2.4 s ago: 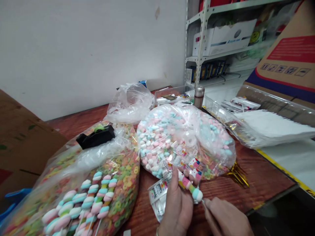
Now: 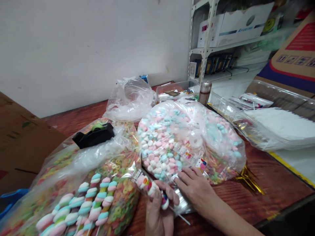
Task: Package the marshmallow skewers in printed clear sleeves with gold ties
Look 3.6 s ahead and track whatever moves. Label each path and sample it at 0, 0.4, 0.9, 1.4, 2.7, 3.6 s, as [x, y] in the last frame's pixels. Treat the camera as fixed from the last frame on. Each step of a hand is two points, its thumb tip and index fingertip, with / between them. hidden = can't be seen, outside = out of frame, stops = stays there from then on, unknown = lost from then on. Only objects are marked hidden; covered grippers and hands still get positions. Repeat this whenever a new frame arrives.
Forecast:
pastel marshmallow skewer: [153, 190] [156, 185] [155, 185] [163, 188] [179, 177] [182, 175]
printed clear sleeve: [147, 184] [151, 179] [150, 180] [157, 184] [177, 175] [179, 172]
stack of printed clear sleeves: [181, 197] [187, 190] [182, 196] [185, 198] stops
left hand: [160, 187]/[164, 187] [162, 182]/[166, 183] [159, 181]/[163, 181] [157, 177]/[158, 174] [181, 186]/[190, 184] [190, 196]/[190, 196]
right hand: [179, 185]/[176, 180] [192, 158]/[188, 151] [184, 187]/[175, 177] [191, 212]/[190, 227] [195, 196]/[190, 204] [200, 202]/[198, 211]

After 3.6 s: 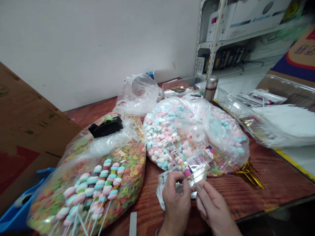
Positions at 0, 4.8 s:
pastel marshmallow skewer: [181, 163] [220, 167]
printed clear sleeve: [179, 161] [220, 167]
left hand: [188, 181]/[188, 181] [206, 176]/[212, 172]
right hand: [196, 187]/[195, 195] [262, 165]/[259, 166]

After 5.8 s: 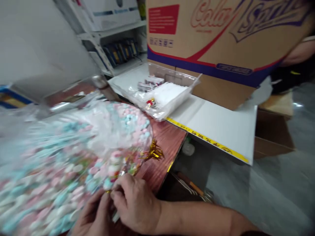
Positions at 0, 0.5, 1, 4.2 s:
pastel marshmallow skewer: [113, 169] [123, 162] [132, 154] hidden
printed clear sleeve: [113, 169] [123, 161] [132, 153] hidden
gold twist tie: [109, 191] [122, 182] [134, 172] hidden

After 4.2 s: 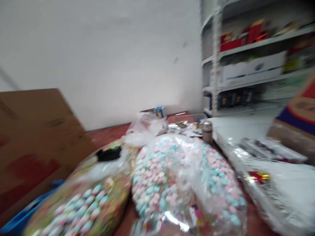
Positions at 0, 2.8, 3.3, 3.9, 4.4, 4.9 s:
bundle of silvery sleeves: [181, 128] hidden [179, 125] [164, 126] [164, 126] [174, 118]

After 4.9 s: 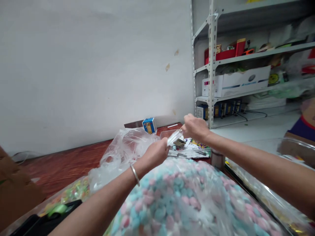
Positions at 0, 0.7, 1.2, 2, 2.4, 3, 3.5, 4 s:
bundle of silvery sleeves: [174, 138] [175, 139] [177, 140] [184, 160] stops
thin rubber band: [181, 129] [229, 120] [224, 127] hidden hidden hidden hidden hidden
left hand: [170, 146]/[171, 148] [193, 142]/[191, 138] [197, 136]/[197, 136] unknown
right hand: [184, 126]/[185, 123] [227, 121]/[227, 120] [223, 128]/[225, 131] unknown

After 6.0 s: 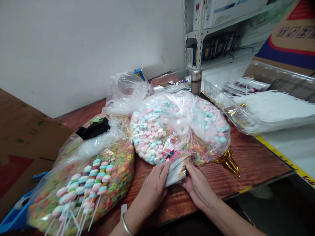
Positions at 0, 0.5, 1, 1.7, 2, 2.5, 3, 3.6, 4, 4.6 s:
stack of printed clear sleeves: [174, 171] [174, 170] [168, 174] [167, 174] [163, 173] [168, 180] [168, 181] [165, 167] [148, 171] [136, 188]
thin rubber band: hidden hidden [190, 150] [170, 157] [182, 154] [176, 171] [174, 179] [162, 169] [149, 173] [142, 185]
left hand: [160, 185]/[170, 163] [163, 180]/[167, 160] [161, 184]/[164, 166] [158, 185]/[165, 167] [157, 182]/[164, 168] [165, 183]/[169, 171] [166, 187]/[175, 172] [159, 174]/[162, 158] [150, 169]/[147, 158] [137, 177]/[132, 167]
right hand: [184, 161]/[179, 159] [184, 160]/[177, 158] [193, 152]/[187, 146] [178, 158]/[171, 152] [186, 155]/[185, 146] [172, 189]/[174, 162] [172, 197]/[172, 175] [156, 174]/[161, 164] [153, 188]/[155, 176] [150, 203]/[150, 198]

